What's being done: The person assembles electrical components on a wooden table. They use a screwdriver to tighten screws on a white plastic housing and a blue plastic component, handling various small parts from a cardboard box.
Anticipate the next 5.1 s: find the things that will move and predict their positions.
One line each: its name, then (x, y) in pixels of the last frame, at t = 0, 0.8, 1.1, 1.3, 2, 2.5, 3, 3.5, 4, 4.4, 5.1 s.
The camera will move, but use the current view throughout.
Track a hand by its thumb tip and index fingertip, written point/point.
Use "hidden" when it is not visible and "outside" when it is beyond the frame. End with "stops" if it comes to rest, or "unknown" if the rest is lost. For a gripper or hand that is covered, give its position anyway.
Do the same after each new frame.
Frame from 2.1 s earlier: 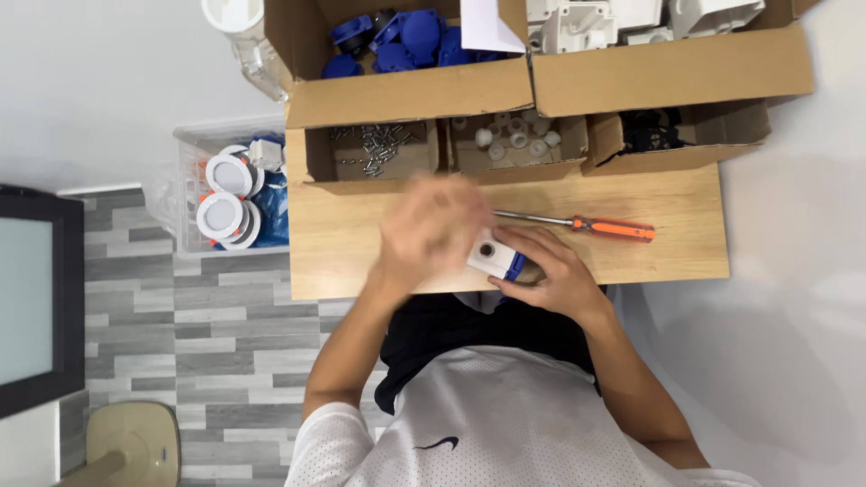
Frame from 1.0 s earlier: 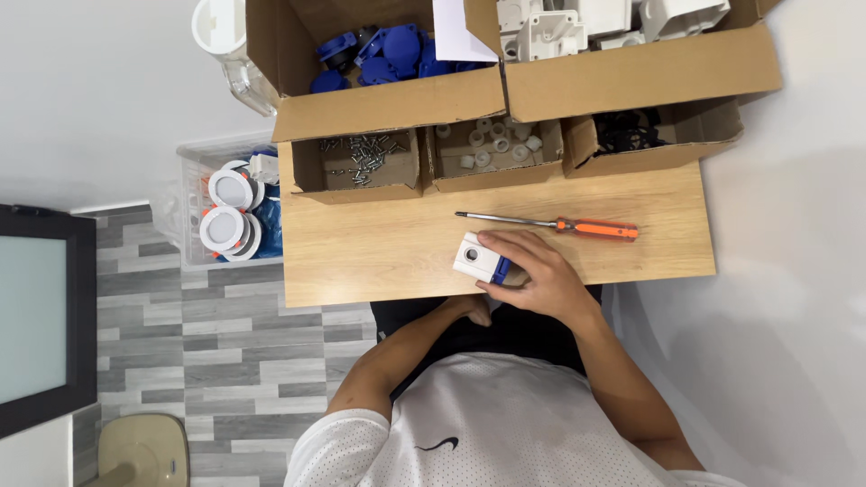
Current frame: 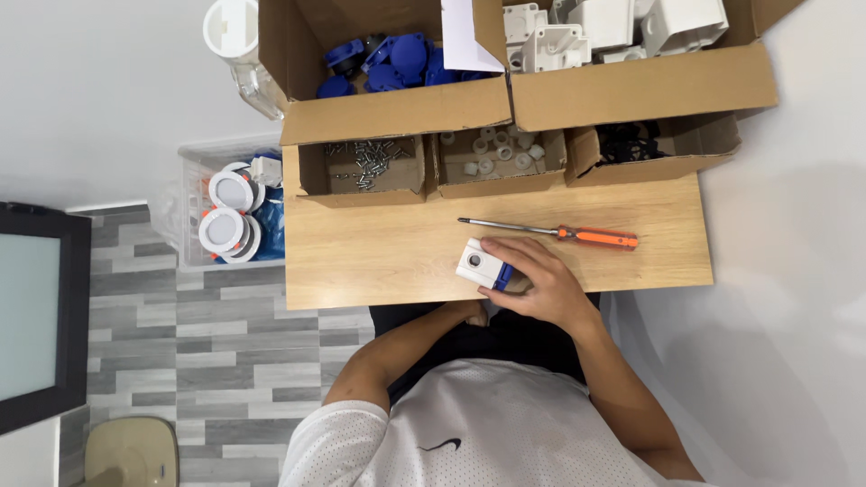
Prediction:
white socket housing with blue cap: (484, 266) (484, 266) (484, 265) (484, 266) (483, 266) (486, 265) (488, 269) (465, 244) stops
orange-handled screwdriver: (558, 233) (558, 233) (558, 233) (558, 233) (558, 233) (558, 233) (573, 236) (610, 263) (598, 264) (596, 270) (591, 272)
left hand: (467, 358)/(471, 353) (462, 345)/(467, 339) (462, 347)/(466, 340) (462, 349)/(466, 342) (503, 326)/(503, 318) (514, 375)/(522, 378) (508, 290)/(506, 258) (493, 262)/(478, 228) stops
right hand: (483, 287)/(483, 244) (482, 286)/(481, 243) (483, 286)/(483, 243) (484, 285)/(482, 242) (482, 287)/(481, 245) (581, 253)/(601, 213) (606, 251)/(618, 233) (666, 266)/(667, 257) (644, 268)/(648, 257) (643, 266)/(637, 267) (640, 266)/(622, 262)

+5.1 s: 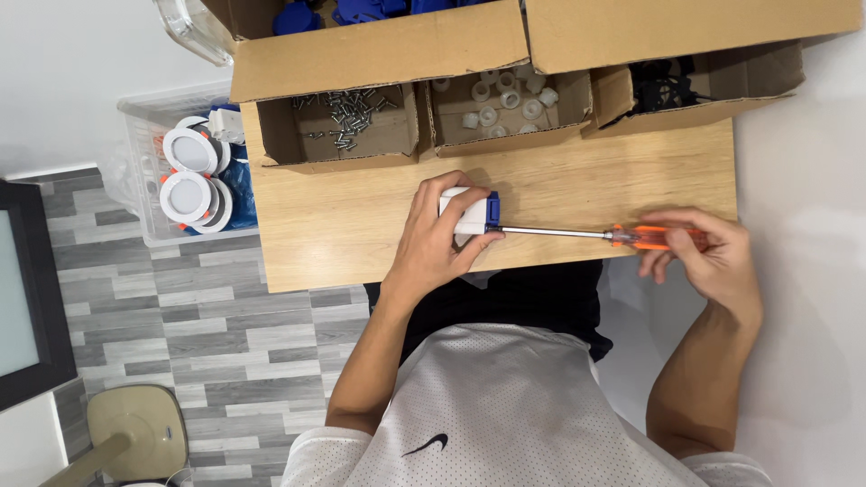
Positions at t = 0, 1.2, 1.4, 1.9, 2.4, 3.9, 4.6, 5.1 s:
right hand: (666, 227)/(644, 221) (647, 244)/(664, 225) (665, 218)/(648, 215) (647, 247)/(660, 223) (654, 244)/(659, 230) (651, 253)/(659, 232) (654, 244)/(661, 232) (664, 227)/(655, 225)

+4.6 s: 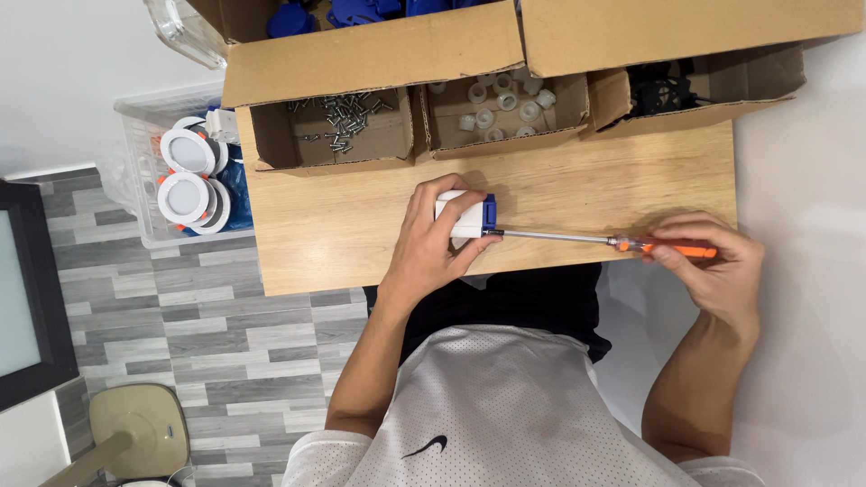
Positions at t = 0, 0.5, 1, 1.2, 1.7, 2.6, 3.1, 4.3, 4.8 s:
orange-handled screwdriver: (613, 241) (612, 241) (615, 238) (614, 240) (616, 239) (629, 240) (640, 235) (620, 239) (610, 239)
left hand: (500, 235)/(480, 195) (501, 236)/(481, 194) (481, 239)/(480, 194) (481, 237)/(480, 195) (483, 235)/(478, 197) (457, 225)/(452, 218) (367, 138)/(346, 165) (482, 244)/(479, 214) (483, 244)/(482, 216)
right hand: (653, 248)/(660, 236) (663, 231)/(655, 229) (649, 252)/(664, 225) (662, 231)/(653, 228) (658, 251)/(668, 239) (679, 258)/(694, 252) (695, 260)/(705, 245) (691, 243)/(688, 231) (677, 240)/(673, 229)

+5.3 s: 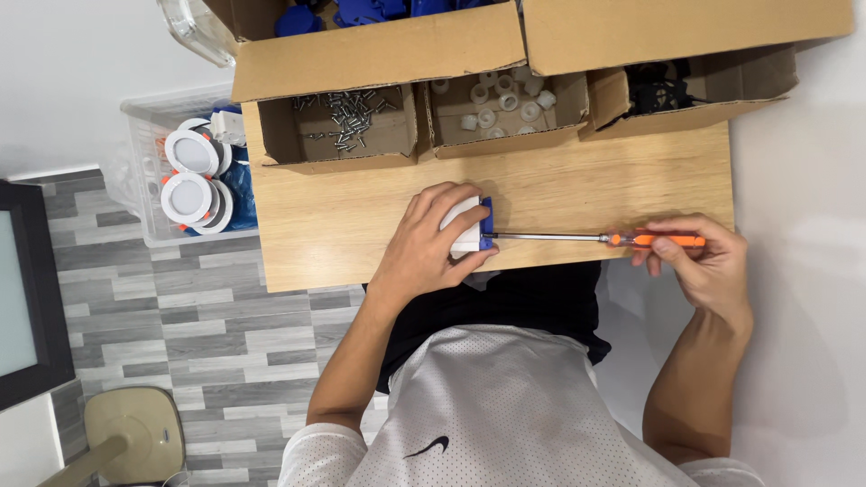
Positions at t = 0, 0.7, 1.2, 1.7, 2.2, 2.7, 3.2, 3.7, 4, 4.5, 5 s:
left hand: (497, 248)/(484, 212) (498, 248)/(485, 212) (497, 247)/(484, 212) (497, 247)/(484, 212) (496, 247)/(483, 211) (497, 249)/(484, 212) (486, 240)/(483, 213) stops
right hand: (655, 241)/(652, 229) (648, 243)/(647, 232) (663, 222)/(642, 230) (648, 244)/(653, 222) (650, 246)/(658, 236) (653, 240)/(650, 234) (668, 222)/(643, 234) (652, 252)/(665, 240) (672, 222)/(643, 226) (652, 250)/(662, 238) (650, 244)/(650, 234)

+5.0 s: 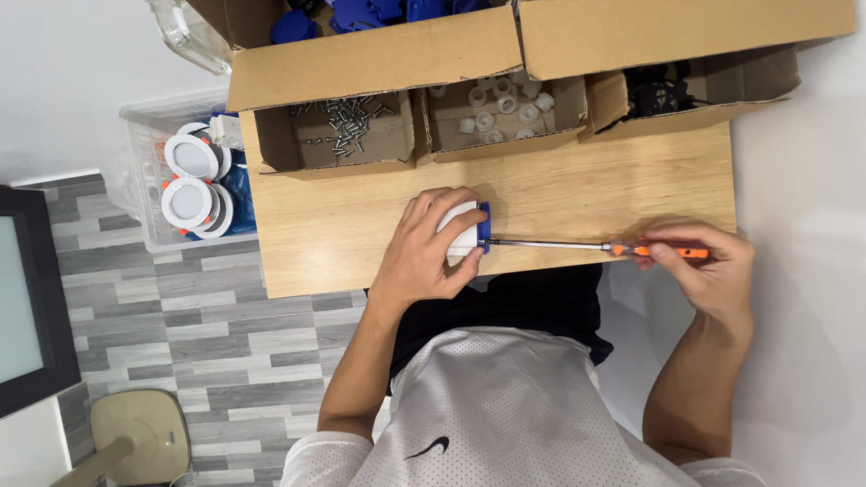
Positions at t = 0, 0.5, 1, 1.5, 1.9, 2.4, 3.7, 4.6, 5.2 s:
orange-handled screwdriver: (606, 246) (606, 248) (606, 244) (608, 247) (617, 247) (631, 240) (639, 240) (619, 242) (611, 243)
left hand: (481, 246)/(481, 218) (483, 243)/(481, 216) (479, 240)/(480, 216) (480, 240)/(479, 216) (490, 235)/(483, 235) (367, 145)/(353, 149) (498, 260)/(484, 228) (497, 251)/(490, 228) (496, 249)/(495, 228)
right hand: (651, 247)/(651, 236) (661, 243)/(644, 232) (639, 260)/(654, 239) (650, 259)/(658, 244) (663, 263)/(675, 247) (682, 260)/(690, 243) (718, 246)/(713, 239) (688, 241)/(684, 234) (654, 261)/(667, 252)

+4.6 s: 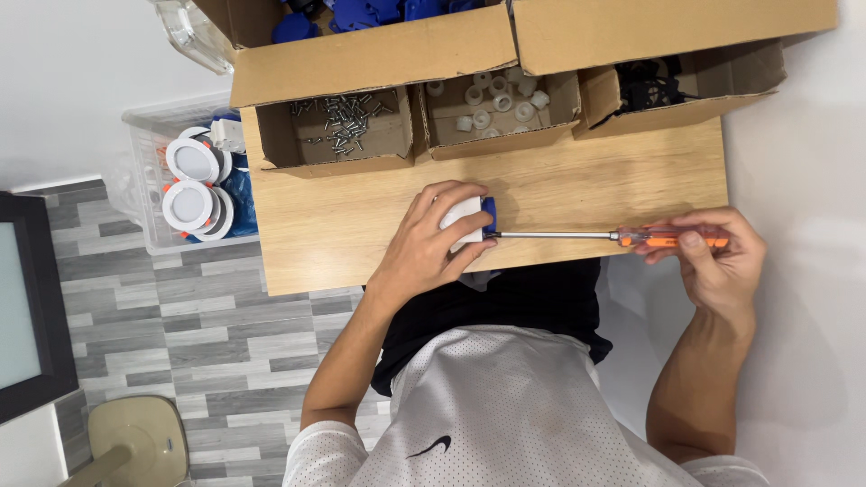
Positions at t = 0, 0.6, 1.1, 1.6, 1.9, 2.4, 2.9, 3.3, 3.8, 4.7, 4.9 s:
right hand: (683, 232)/(679, 226) (650, 253)/(663, 243) (652, 246)/(655, 229) (656, 234)/(643, 229) (643, 253)/(653, 235) (653, 246)/(652, 231) (661, 225)/(640, 234) (652, 252)/(661, 235) (658, 231)/(651, 231) (655, 243)/(658, 231) (651, 252)/(659, 234)

